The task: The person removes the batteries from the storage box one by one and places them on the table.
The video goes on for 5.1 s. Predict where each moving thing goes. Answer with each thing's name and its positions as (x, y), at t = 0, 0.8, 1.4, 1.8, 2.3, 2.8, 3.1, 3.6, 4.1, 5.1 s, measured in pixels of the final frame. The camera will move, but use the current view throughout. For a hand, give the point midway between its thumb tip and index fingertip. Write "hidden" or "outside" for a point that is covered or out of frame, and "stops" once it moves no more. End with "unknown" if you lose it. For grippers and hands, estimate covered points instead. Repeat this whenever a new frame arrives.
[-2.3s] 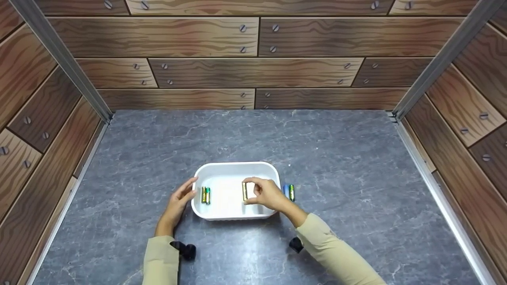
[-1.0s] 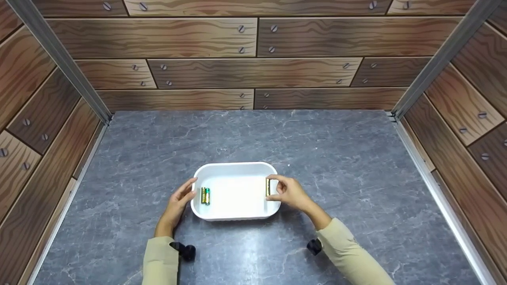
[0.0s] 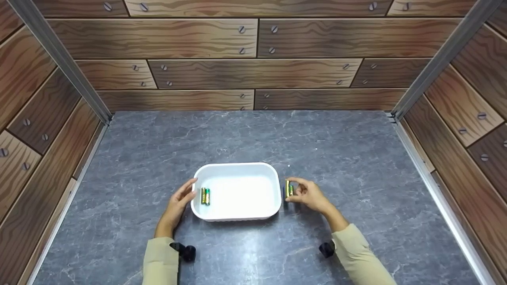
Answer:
right hand: (293, 192) (300, 194) (301, 195) (301, 195) (300, 194) (295, 190) (287, 192) (281, 192) (265, 194) (241, 201)

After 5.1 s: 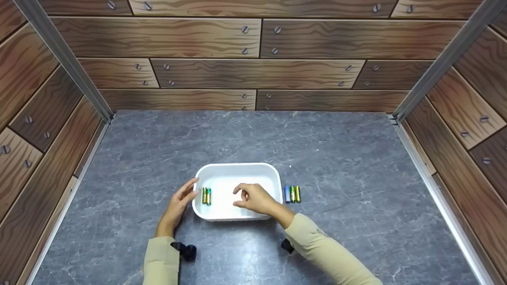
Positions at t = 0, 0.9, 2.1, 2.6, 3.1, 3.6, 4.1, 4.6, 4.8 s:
green and white battery: (209, 196) (209, 196) (209, 196) (210, 196) (211, 196) (215, 194) (223, 191) (231, 191) (235, 192)
right hand: (242, 201) (227, 198) (217, 200) (218, 200) (219, 199) (223, 198) (230, 195) (238, 195) (242, 195)

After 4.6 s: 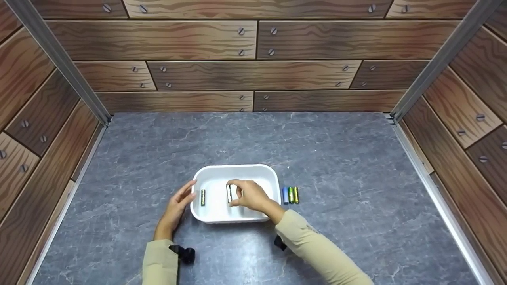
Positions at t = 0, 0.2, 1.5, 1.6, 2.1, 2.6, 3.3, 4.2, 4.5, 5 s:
green and white battery: (229, 193) (233, 193) (261, 190) (263, 189) (274, 187) (285, 188) (295, 192) (301, 195) stops
right hand: (236, 197) (240, 197) (266, 194) (268, 193) (278, 192) (289, 191) (300, 195) stops

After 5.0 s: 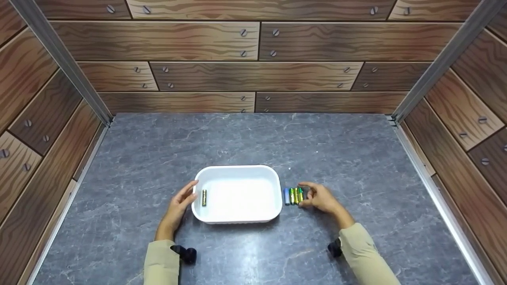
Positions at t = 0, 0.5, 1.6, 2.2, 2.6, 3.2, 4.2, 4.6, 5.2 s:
right hand: (305, 196) (298, 194) (273, 196) (256, 200) (245, 202) (232, 205) (218, 202) (217, 200) (214, 201)

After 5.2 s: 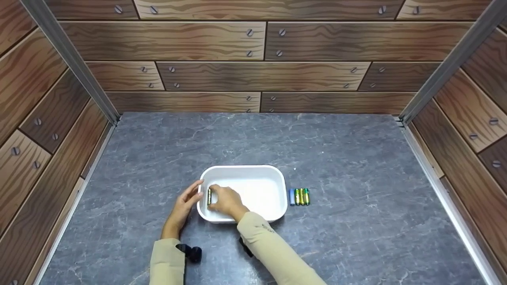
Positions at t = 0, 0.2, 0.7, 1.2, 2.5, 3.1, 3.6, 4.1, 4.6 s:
gold and dark green battery: (209, 197) (209, 197) (210, 198) (213, 198) (230, 196) (240, 195) (250, 194) (262, 193) (276, 193)
right hand: (219, 201) (219, 201) (219, 201) (221, 201) (237, 202) (247, 199) (256, 197) (267, 198) (281, 197)

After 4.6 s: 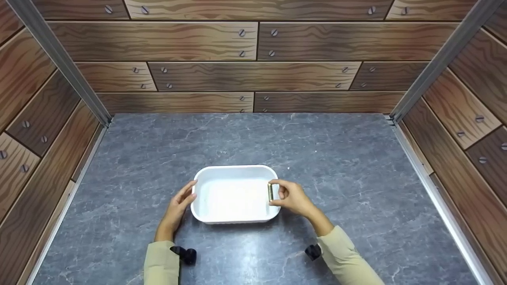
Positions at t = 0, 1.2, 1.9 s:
gold and dark green battery: (270, 192) (296, 192) (304, 193)
right hand: (275, 196) (301, 195) (310, 196)

